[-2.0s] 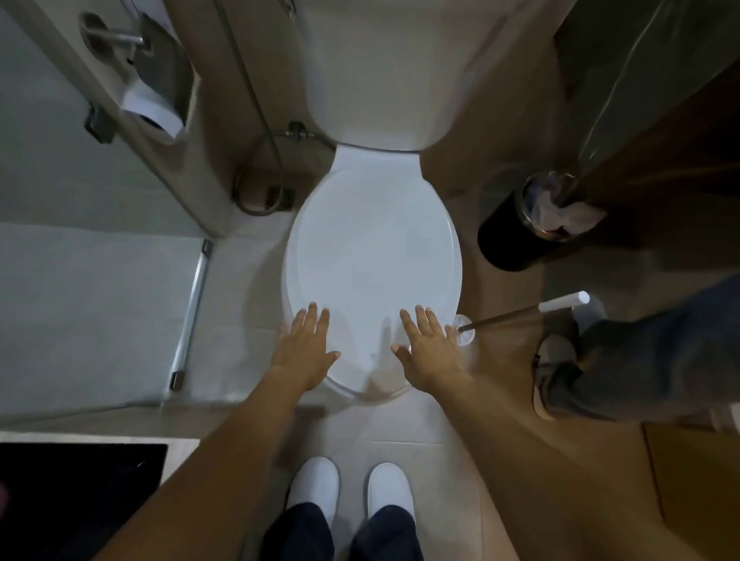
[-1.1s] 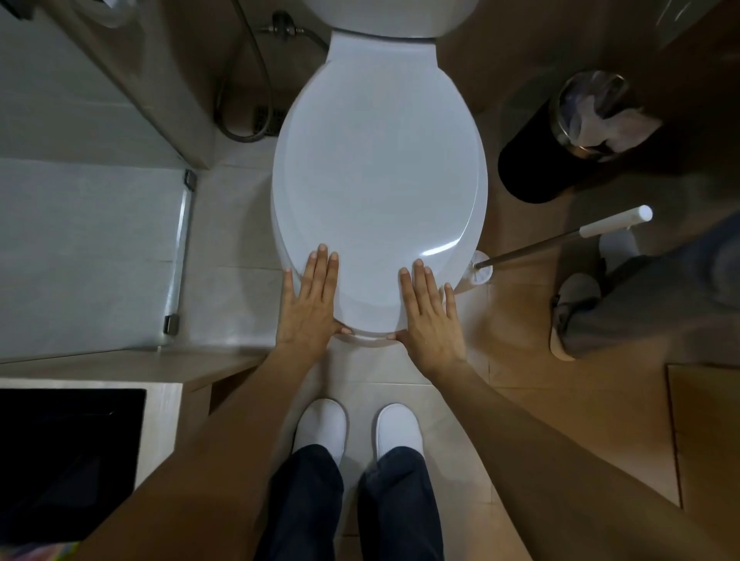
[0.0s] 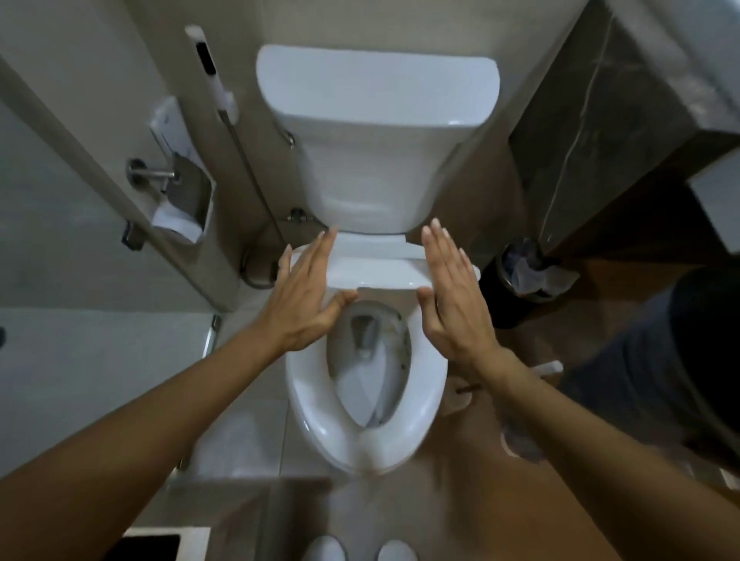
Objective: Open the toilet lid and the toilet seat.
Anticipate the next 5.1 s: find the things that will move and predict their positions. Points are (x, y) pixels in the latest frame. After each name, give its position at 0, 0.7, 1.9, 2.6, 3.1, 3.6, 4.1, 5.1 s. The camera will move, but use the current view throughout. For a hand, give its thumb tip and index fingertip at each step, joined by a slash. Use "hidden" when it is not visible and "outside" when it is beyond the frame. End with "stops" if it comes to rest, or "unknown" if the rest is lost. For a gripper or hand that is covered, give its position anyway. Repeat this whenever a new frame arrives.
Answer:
white toilet lid: (379, 268) (381, 186) (376, 196) stops
white toilet seat: (367, 370) (367, 370) (367, 370) (367, 370) (367, 370) (368, 362) (368, 358) (374, 292)
left hand: (360, 287)/(332, 231) (364, 122)/(343, 73) (342, 204)/(328, 164) (334, 434)/(321, 397) (348, 464)/(334, 411) (349, 465)/(332, 411) (339, 468)/(332, 418) (352, 323)/(331, 285)
right hand: (417, 277)/(427, 230) (426, 103)/(438, 71) (424, 220)/(442, 185) (400, 424)/(409, 390) (383, 462)/(387, 419) (380, 467)/(383, 421) (390, 470)/(383, 429) (402, 327)/(404, 295)

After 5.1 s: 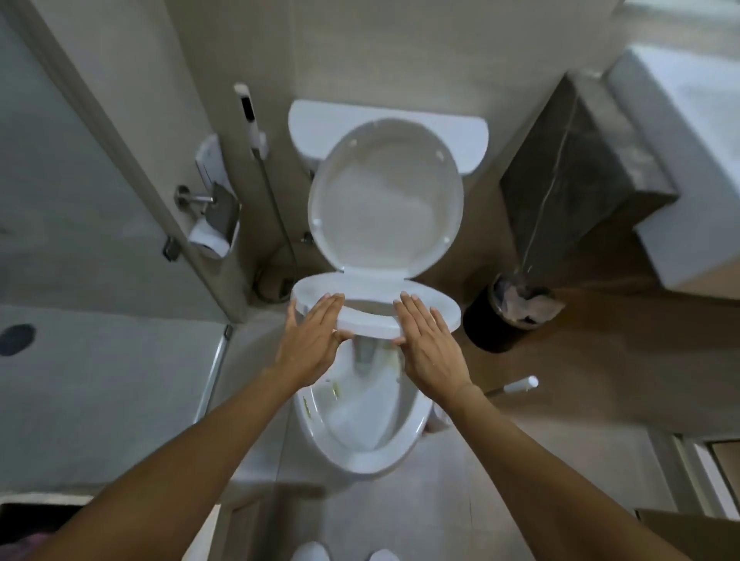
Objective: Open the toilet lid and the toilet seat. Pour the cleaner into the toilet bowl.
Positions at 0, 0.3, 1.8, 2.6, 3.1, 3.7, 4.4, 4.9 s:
white toilet seat: (375, 305) (379, 277) (382, 230) stops
left hand: (356, 325)/(341, 296) (357, 254)/(352, 224) (376, 152)/(362, 123) (239, 262)/(207, 218) (48, 548)/outside outside outside outside
right hand: (396, 331)/(399, 308) (406, 256)/(413, 227) (418, 157)/(429, 130) (340, 234)/(354, 187) (167, 419)/(160, 359) outside/(45, 544) outside/(35, 510) outside

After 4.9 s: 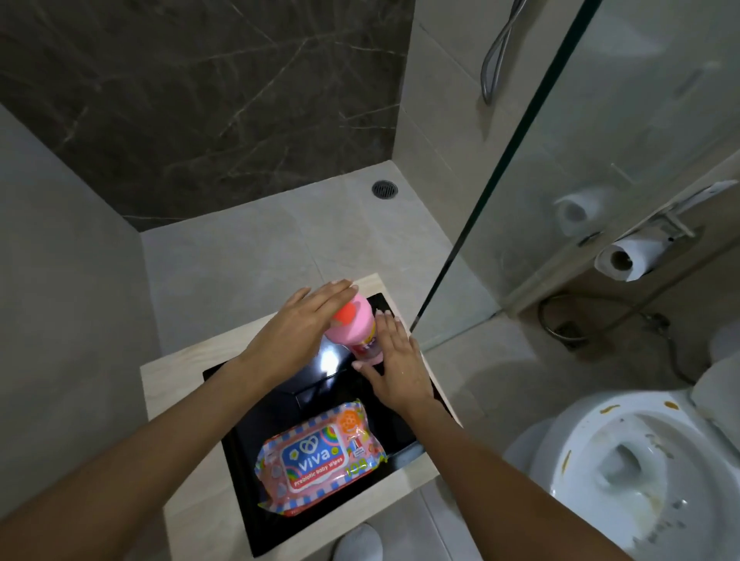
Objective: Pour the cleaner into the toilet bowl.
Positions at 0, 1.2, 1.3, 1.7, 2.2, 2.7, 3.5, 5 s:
pink cleaner bottle: (358, 331) (480, 402) (523, 422) (693, 540) outside outside outside (664, 494)
orange bottle cap: (345, 311) (495, 387) (551, 404) outside outside outside (717, 503) (631, 463)
left hand: (309, 330)/(351, 287) (454, 380)/(499, 353) (501, 389)/(548, 367) (726, 542)/(719, 483) outside (687, 519)/outside (665, 492)/(677, 476) (590, 461)/(604, 445)
right hand: (354, 358)/(380, 312) (449, 418)/(484, 381) (490, 434)/(526, 400) (640, 540)/(738, 511) outside outside outside (651, 482)/(687, 482)

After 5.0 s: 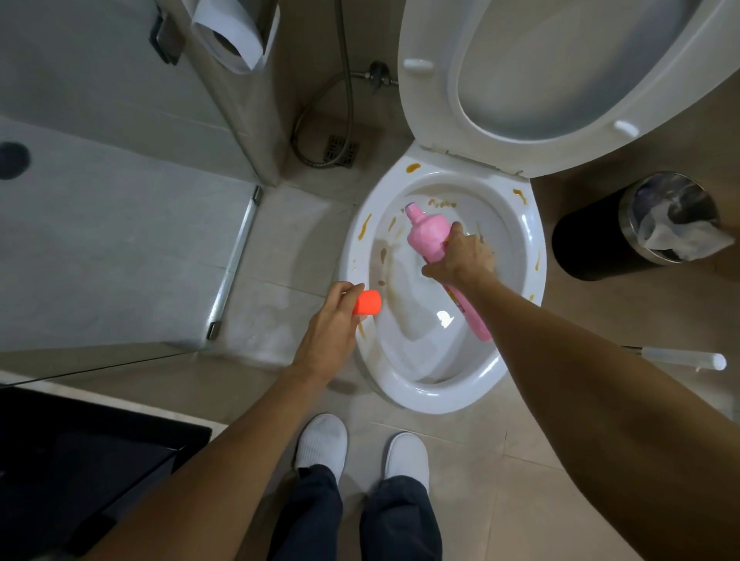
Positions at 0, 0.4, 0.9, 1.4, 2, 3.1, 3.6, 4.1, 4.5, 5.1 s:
pink cleaner bottle: (446, 264) (426, 308) (457, 393) (518, 400) (550, 293) (543, 337) (475, 325) (439, 311) (406, 318) (299, 383)
orange bottle cap: (368, 303) (362, 303) (369, 318) (391, 330) (400, 306) (398, 286) (410, 274) (423, 287) (385, 303) (250, 391)
left hand: (355, 318)/(359, 287) (349, 320)/(353, 287) (354, 333)/(360, 297) (379, 345)/(383, 313) (389, 321)/(392, 291) (385, 300)/(391, 269) (395, 285)/(404, 251) (396, 291)/(428, 257) (392, 327)/(395, 257) (225, 434)/(221, 363)
right hand: (426, 270)/(452, 239) (414, 330)/(439, 279) (439, 419)/(464, 363) (487, 396)/(523, 365) (519, 282)/(555, 264) (511, 328)/(551, 306) (462, 340)/(500, 282) (417, 345)/(468, 271) (377, 358)/(432, 273) (268, 441)/(300, 319)

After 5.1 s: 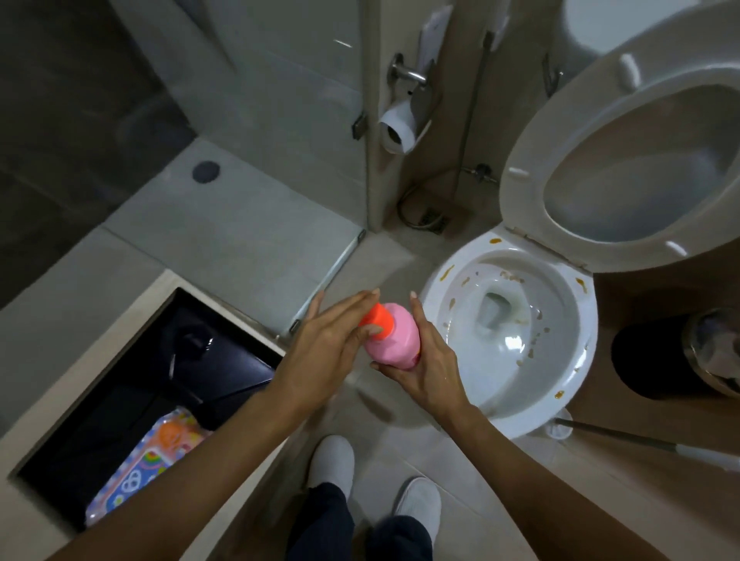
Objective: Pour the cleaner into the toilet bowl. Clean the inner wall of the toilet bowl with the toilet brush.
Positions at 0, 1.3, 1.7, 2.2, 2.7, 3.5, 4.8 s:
pink cleaner bottle: (395, 339) (134, 331) (152, 317) (146, 317) (164, 333) (164, 333) hidden
orange bottle cap: (378, 320) (99, 315) (76, 302) (95, 302) hidden hidden hidden
left hand: (375, 324)/(376, 293) (64, 320)/(74, 293) (63, 302)/(69, 269) (83, 316)/(93, 273) (128, 295)/(134, 267) (473, 259)/(462, 220) outside
right hand: (369, 364)/(410, 297) (92, 364)/(147, 284) (93, 350)/(153, 271) (103, 352)/(160, 274) (192, 342)/(215, 284) (571, 308)/(605, 272) (728, 444)/outside

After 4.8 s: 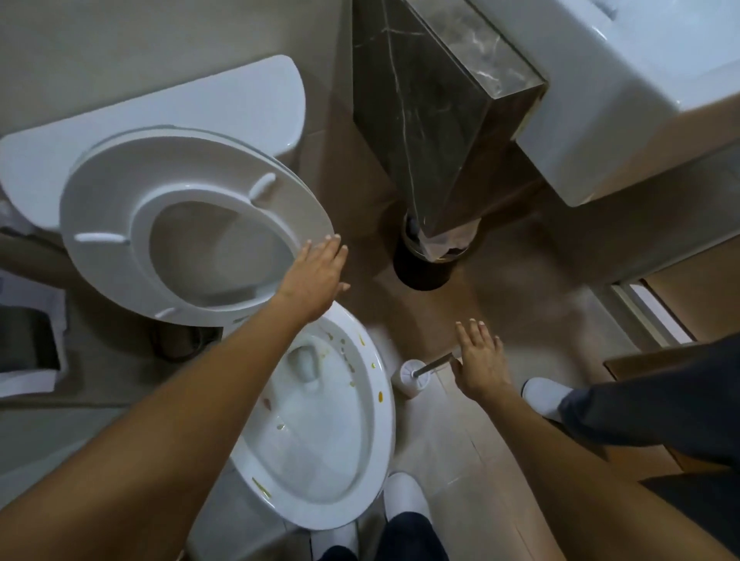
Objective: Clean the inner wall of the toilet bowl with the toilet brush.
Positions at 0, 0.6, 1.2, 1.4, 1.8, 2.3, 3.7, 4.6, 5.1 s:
toilet brush with white handle: (439, 363) (439, 363) (446, 366) (448, 366) (449, 340) (351, 396) (314, 438) (287, 436) (289, 420)
left hand: (348, 279)/(344, 238) (318, 222)/(323, 179) (322, 220)/(322, 177) (319, 212)/(313, 166) (260, 182)/(243, 129) (211, 184)/(190, 117) (214, 195)/(174, 117) (195, 204)/(159, 122) (205, 199)/(161, 124)
right hand: (453, 351)/(460, 316) (451, 363)/(452, 323) (466, 364)/(465, 346) (475, 363)/(468, 357) (494, 347)/(503, 341) (441, 410)/(440, 418) (364, 483)/(369, 462) (324, 470)/(332, 436) (322, 461)/(323, 431)

